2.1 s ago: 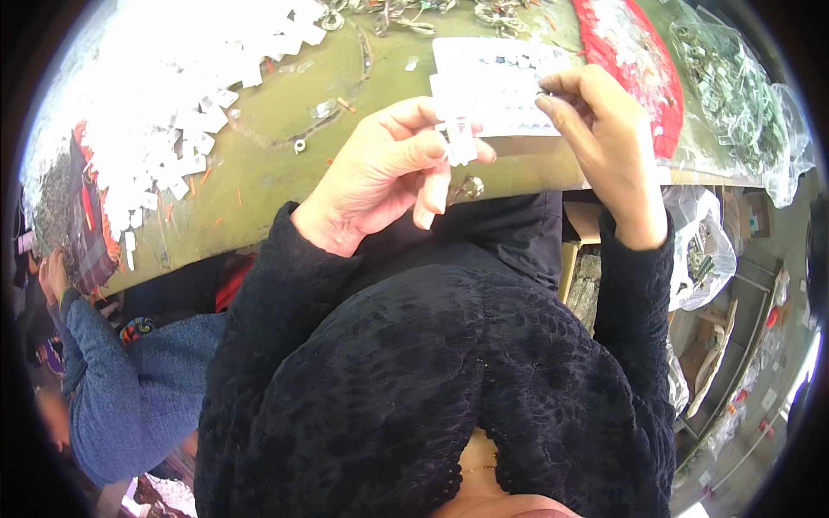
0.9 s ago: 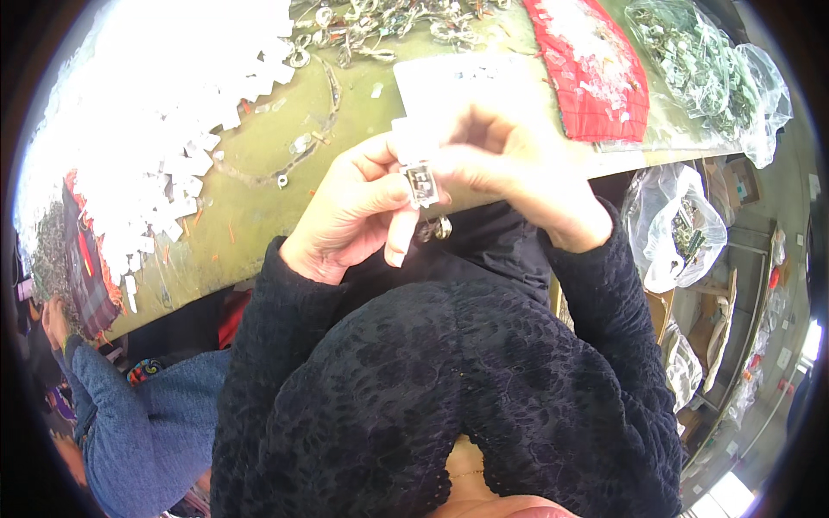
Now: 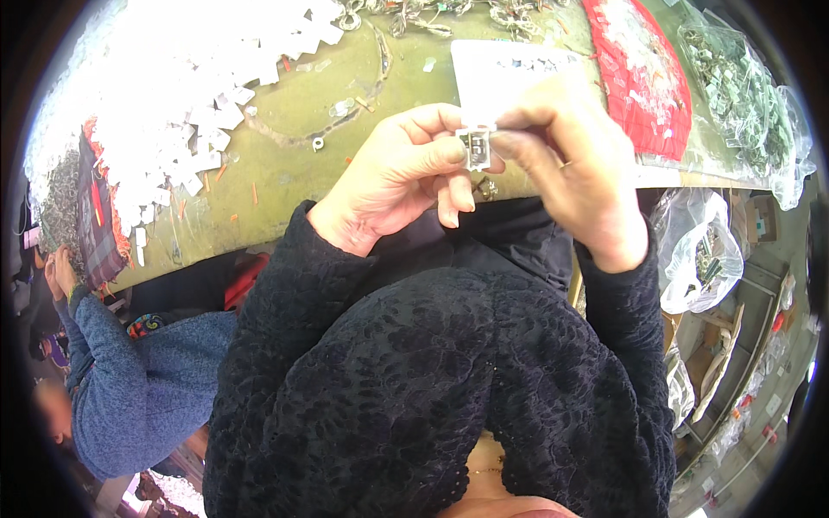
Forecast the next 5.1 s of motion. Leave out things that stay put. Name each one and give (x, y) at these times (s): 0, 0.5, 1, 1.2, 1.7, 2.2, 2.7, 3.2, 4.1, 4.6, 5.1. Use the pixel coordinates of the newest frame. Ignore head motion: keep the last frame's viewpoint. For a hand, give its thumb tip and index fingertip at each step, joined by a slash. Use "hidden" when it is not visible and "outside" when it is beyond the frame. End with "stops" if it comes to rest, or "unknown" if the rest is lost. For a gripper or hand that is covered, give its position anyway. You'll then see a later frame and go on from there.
white battery case with coiled LED wire: (477, 148) (469, 173) (469, 231) (471, 230) (466, 204) (451, 197) (466, 188) (493, 182) (429, 220) (424, 199) hidden
silver button cell battery: (490, 132) (467, 168) (471, 227) hidden hidden hidden hidden hidden hidden hidden hidden
left hand: (455, 136)/(481, 131) (461, 172)/(468, 160) (465, 227)/(482, 203) (472, 216)/(477, 213) (458, 193)/(472, 179) (452, 219)/(453, 173) (449, 183)/(475, 167) (477, 171)/(505, 165) (415, 201)/(439, 196) (420, 191)/(426, 189) (406, 38)/(373, 13)
right hand: (511, 135)/(511, 125) (477, 172)/(477, 126) (494, 212)/(498, 197) (496, 242)/(498, 227) (485, 224)/(467, 199) (470, 240)/(465, 219) (642, 152)/(645, 138) (648, 122)/(647, 118) (456, 215)/(456, 210) (453, 225)/(434, 181) (728, 77)/(751, 70)

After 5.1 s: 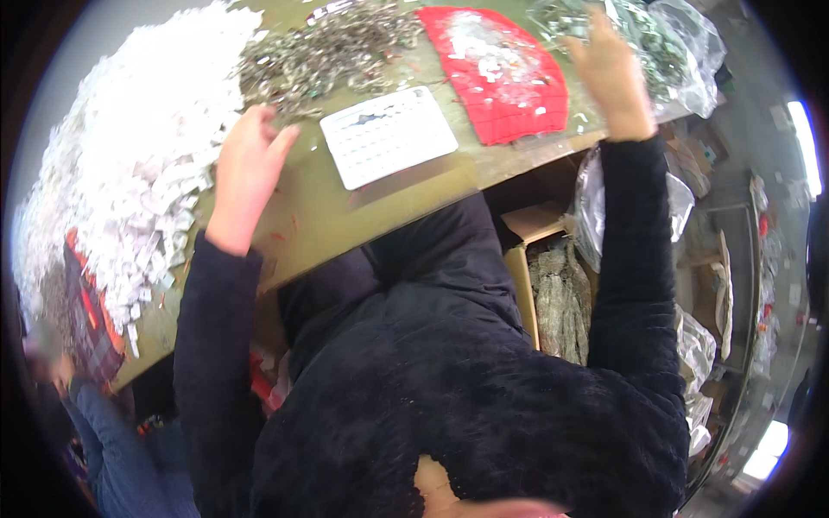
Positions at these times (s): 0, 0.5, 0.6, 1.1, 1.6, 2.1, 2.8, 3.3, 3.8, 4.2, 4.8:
coiled LED wire with small green circuit board: hidden hidden (254, 98) (346, 187) (348, 209) (339, 244) (297, 255) (303, 253) (324, 264) (327, 256) (285, 251)
left hand: (293, 128)/(268, 115) (260, 101)/(250, 103) (263, 107)/(252, 108) (333, 206)/(335, 185) (316, 205)/(323, 201) (329, 248)/(336, 246) (285, 251)/(295, 245) (175, 236)/(165, 238) (175, 235)/(164, 225) (151, 229)/(147, 218) (233, 237)/(224, 227)
right hand: (563, 28)/(584, 6) (465, 105)/(454, 87) (417, 119)/(400, 113) (341, 182)/(329, 163) (350, 218)/(333, 194) (347, 251)/(326, 234) (313, 260)/(292, 258) (304, 245)/(301, 242) (305, 218)/(300, 225) (313, 212)/(311, 217) (260, 216)/(266, 221)

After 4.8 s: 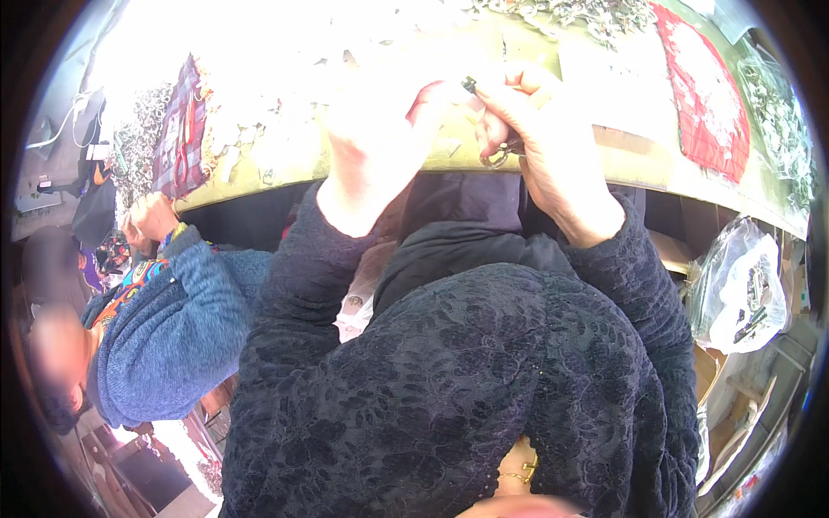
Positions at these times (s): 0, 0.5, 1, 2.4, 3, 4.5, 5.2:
coiled LED wire with small green circuit board: (492, 135) (515, 140) (519, 148) (499, 140) (539, 160) (533, 158) (536, 143)
white hinged plastic battery case: hidden (474, 97) (482, 110) (474, 119) (492, 120) (504, 110) (515, 91)
left hand: (437, 93)/(436, 75) (485, 112)/(495, 107) (498, 134)/(502, 116) (484, 126)/(483, 112) (489, 115)/(496, 110) (493, 116)/(513, 106) (505, 88)/(533, 84)
right hand: (487, 86)/(485, 95) (513, 106)/(502, 107) (520, 116)/(510, 119) (507, 138)/(494, 126) (509, 141)/(522, 130) (533, 145)/(539, 111) (633, 78)/(636, 71)

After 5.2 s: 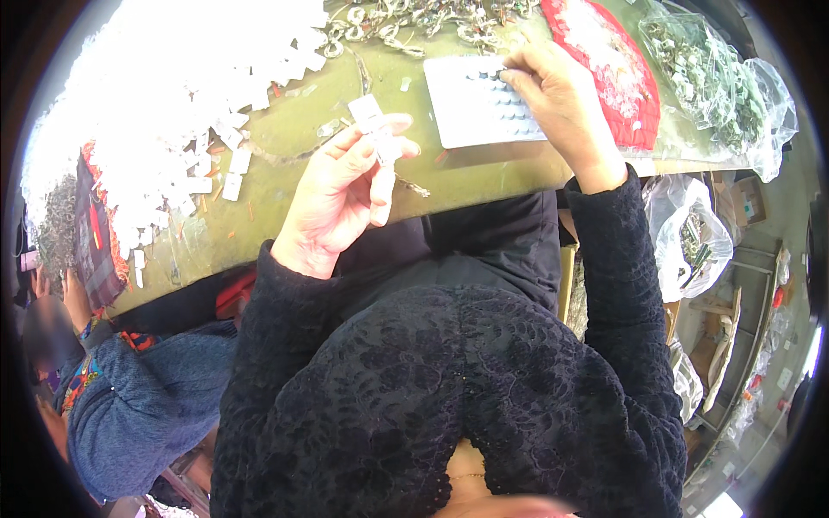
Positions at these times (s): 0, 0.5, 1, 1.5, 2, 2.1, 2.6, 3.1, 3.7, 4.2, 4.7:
coiled LED wire with small green circuit board: (412, 186) (419, 182) (412, 188) (407, 194) (407, 210) (404, 220) (419, 193) (412, 202) (421, 213) (410, 214) (413, 217)
white hinged plastic battery case: (378, 136) (383, 135) (383, 135) (386, 147) (383, 163) (384, 178) (386, 153) (393, 157) (412, 181) (406, 178) (396, 161)
silver button cell battery: hidden (472, 74) (437, 93) (395, 135) (382, 168) (383, 183) (390, 174) (397, 166) hidden hidden hidden
silver button cell battery: hidden hidden hidden hidden hidden hidden (483, 66) (395, 148) (408, 179) hidden hidden
left hand: (365, 138)/(398, 118) (377, 148)/(401, 118) (371, 145)/(398, 122) (371, 148)/(389, 137) (372, 166)/(388, 143) (374, 179)/(391, 147) (378, 176)/(395, 140) (374, 155)/(402, 135) (398, 176)/(415, 155) (391, 165)/(405, 162) (394, 177)/(402, 143)
right hand: (514, 76)/(517, 68) (485, 73)/(479, 55) (441, 104)/(446, 89) (408, 137)/(395, 124) (394, 150)/(409, 132) (392, 162)/(406, 142) (498, 73)/(495, 65) (408, 144)/(408, 130) (406, 158)/(410, 129) (421, 185)/(398, 160) (432, 178)/(398, 149)

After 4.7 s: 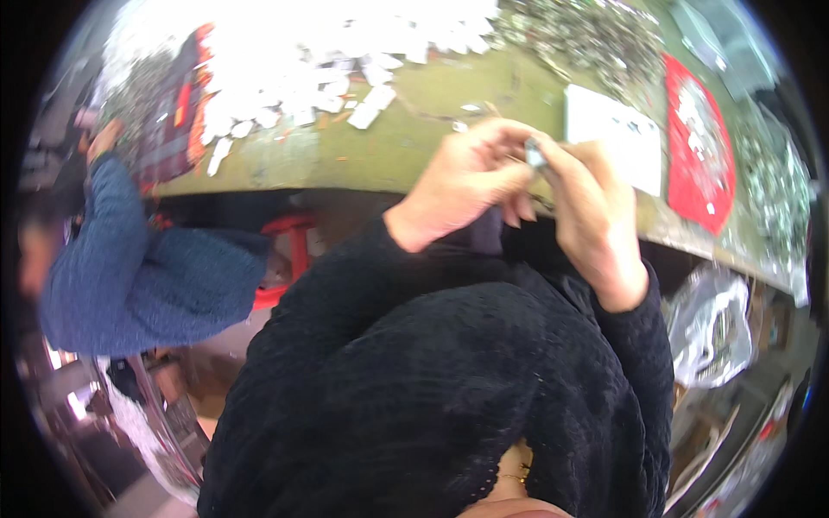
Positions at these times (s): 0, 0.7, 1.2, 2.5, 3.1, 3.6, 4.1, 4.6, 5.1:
coiled LED wire with small green circuit board: (531, 207) (564, 227) (580, 242) (572, 256) (566, 266) (584, 242) hidden hidden hidden
white hinged plastic battery case: (535, 155) (552, 192) (576, 212) (574, 220) (570, 240) (612, 214) hidden hidden hidden
white hinged plastic battery case: hidden hidden hidden hidden hidden hidden hidden (495, 139) (451, 124)
left hand: (527, 168)/(540, 144) (542, 180)/(560, 176) (569, 198)/(585, 202) (567, 207)/(580, 218) (568, 223)/(577, 232) (527, 186)/(531, 158) (388, 114)/(368, 106) (481, 177)/(490, 124) (464, 136)/(459, 134)
right hand: (559, 181)/(547, 146) (619, 225)/(628, 207) (674, 162)/(678, 163) (587, 219)/(589, 212) (581, 238)/(586, 236) (604, 231)/(610, 205) (731, 160)/(744, 138) (531, 177)/(531, 146) (551, 70)/(557, 59)

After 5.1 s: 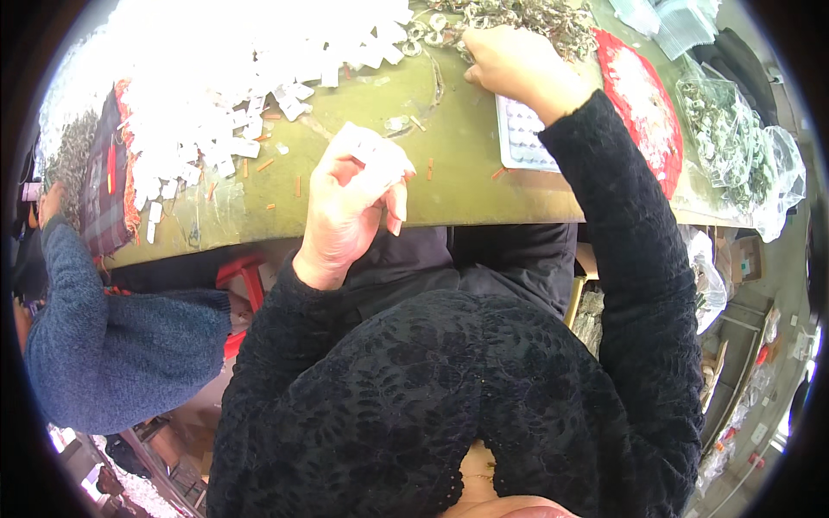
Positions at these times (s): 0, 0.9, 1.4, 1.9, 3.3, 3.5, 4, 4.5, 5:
white hinged plastic battery case: (373, 153) (412, 185) (418, 192) (427, 195) (424, 189) (426, 192) (436, 196) (440, 189) (442, 197)
coiled LED wire with small green circuit board: (466, 53) (491, 215) (485, 209) (474, 230) (464, 257) (475, 256) (487, 254) (496, 249) (495, 259)
left hand: (388, 164)/(384, 161) (448, 199)/(454, 188) (461, 204)/(461, 202) (467, 213)/(461, 220) (437, 206)/(437, 192) (439, 207)/(437, 196) (451, 211)/(443, 201) (451, 209)/(445, 196) (454, 216)/(447, 201)
right hand: (475, 67)/(480, 54) (501, 210)/(493, 198) (495, 217)/(487, 198) (488, 233)/(479, 222) (454, 206)/(443, 189) (457, 206)/(444, 200) (470, 199)/(459, 215) (476, 193)/(466, 199) (473, 204)/(464, 212)

